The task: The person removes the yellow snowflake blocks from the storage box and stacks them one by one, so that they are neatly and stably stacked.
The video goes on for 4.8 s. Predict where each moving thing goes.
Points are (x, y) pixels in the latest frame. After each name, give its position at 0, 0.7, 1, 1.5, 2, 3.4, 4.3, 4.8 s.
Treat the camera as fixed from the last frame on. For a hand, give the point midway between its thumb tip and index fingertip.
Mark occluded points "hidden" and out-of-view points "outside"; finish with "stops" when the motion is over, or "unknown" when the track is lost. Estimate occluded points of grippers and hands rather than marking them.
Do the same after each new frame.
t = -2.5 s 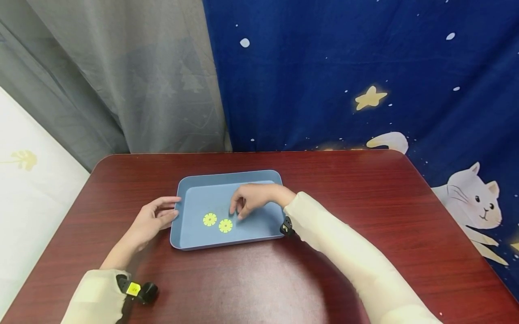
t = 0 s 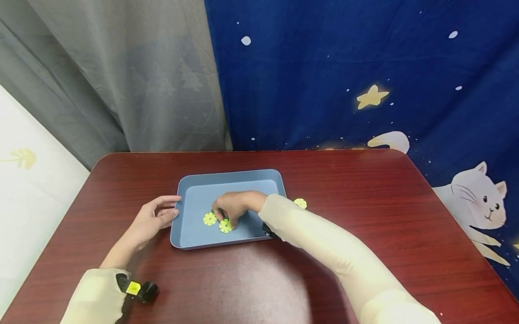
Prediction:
yellow snowflake block: (226, 226) (226, 226) (226, 221) (228, 217) (233, 211) (275, 187) (299, 195) (302, 202)
right hand: (224, 225) (223, 221) (223, 216) (223, 211) (227, 206) (270, 182) (296, 190) (299, 197)

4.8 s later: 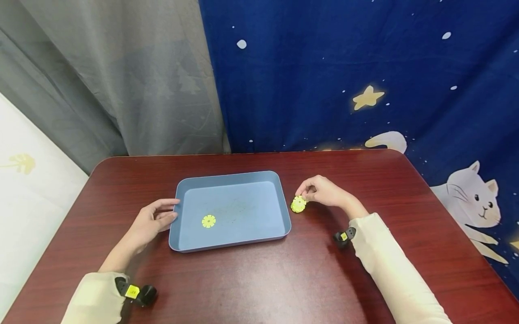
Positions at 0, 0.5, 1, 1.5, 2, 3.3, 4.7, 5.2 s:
right hand: (297, 198) (297, 199) (296, 199) (295, 200) (296, 198) (261, 195) (215, 210) (205, 218)

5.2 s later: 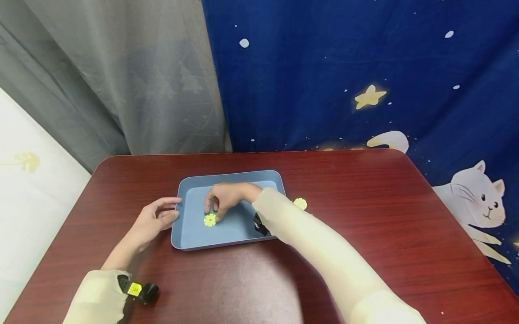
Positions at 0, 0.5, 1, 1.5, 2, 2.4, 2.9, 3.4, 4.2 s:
yellow snowflake block: (210, 220) (210, 219) (210, 220) (211, 219) (212, 218) (215, 214) (226, 200) (248, 189) (282, 185)
right hand: (207, 217) (205, 220) (206, 221) (208, 219) (207, 215) (209, 209) (220, 196) (242, 185) (277, 181)

